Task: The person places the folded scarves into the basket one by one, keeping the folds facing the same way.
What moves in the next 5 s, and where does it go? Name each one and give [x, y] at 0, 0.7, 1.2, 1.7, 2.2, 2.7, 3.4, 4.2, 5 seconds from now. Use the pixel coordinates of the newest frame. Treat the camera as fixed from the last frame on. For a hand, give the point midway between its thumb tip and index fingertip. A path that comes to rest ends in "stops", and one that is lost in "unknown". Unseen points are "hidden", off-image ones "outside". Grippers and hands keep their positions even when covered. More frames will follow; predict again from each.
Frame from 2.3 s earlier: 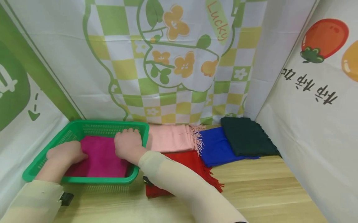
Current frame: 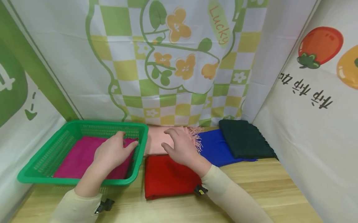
left hand: [128, 139] [147, 142] [158, 144] [164, 153] [163, 160] [164, 163] [160, 164] stops
right hand: [159, 137] [177, 137] [187, 137] [192, 139] [195, 143] [194, 147] [192, 155] [193, 165] [192, 171]

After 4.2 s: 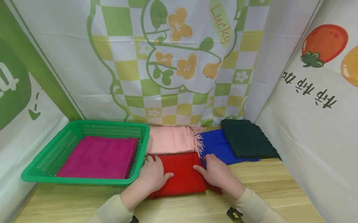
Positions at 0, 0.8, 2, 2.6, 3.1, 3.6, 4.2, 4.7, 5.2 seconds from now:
right hand: [194, 165] [193, 170] [191, 172] [191, 172] [192, 172] [191, 172] [192, 172] [192, 172] [194, 167]

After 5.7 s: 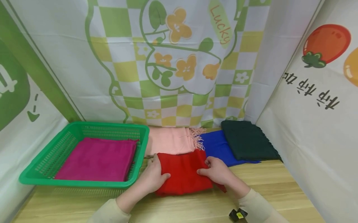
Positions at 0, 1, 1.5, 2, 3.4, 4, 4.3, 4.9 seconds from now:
left hand: [158, 163] [160, 166] [159, 165] [159, 164] [162, 161] [162, 159] [161, 158] [159, 155]

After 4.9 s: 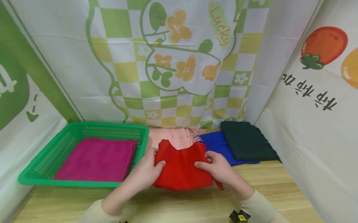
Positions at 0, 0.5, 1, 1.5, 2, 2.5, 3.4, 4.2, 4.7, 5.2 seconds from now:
red folded scarf: [181, 168] [178, 164] [174, 161] [168, 159] [163, 156] [156, 154] [141, 151] [127, 151] [120, 151] [113, 151]
left hand: [158, 155] [154, 150] [149, 148] [145, 146] [139, 143] [132, 140] [120, 137] [106, 137] [99, 138] [92, 137]
right hand: [194, 162] [192, 159] [187, 157] [182, 154] [177, 152] [174, 151] [157, 147] [144, 149] [137, 150] [132, 148]

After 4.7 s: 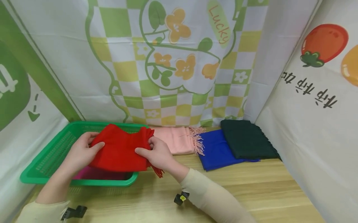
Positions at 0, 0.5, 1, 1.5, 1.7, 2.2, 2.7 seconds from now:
red folded scarf: [120, 150] [114, 149] [108, 147] [103, 146] [100, 147] [95, 148] [93, 150]
left hand: [99, 137] [93, 136] [88, 134] [82, 133] [79, 134] [75, 136] [71, 137]
right hand: [137, 149] [132, 147] [127, 144] [119, 143] [116, 143] [110, 144] [108, 145]

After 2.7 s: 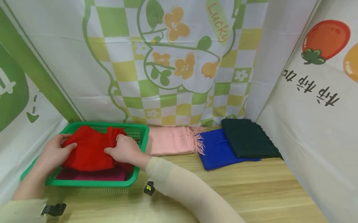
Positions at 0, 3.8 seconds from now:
red folded scarf: [92, 151] [97, 157]
right hand: [107, 146] [117, 151]

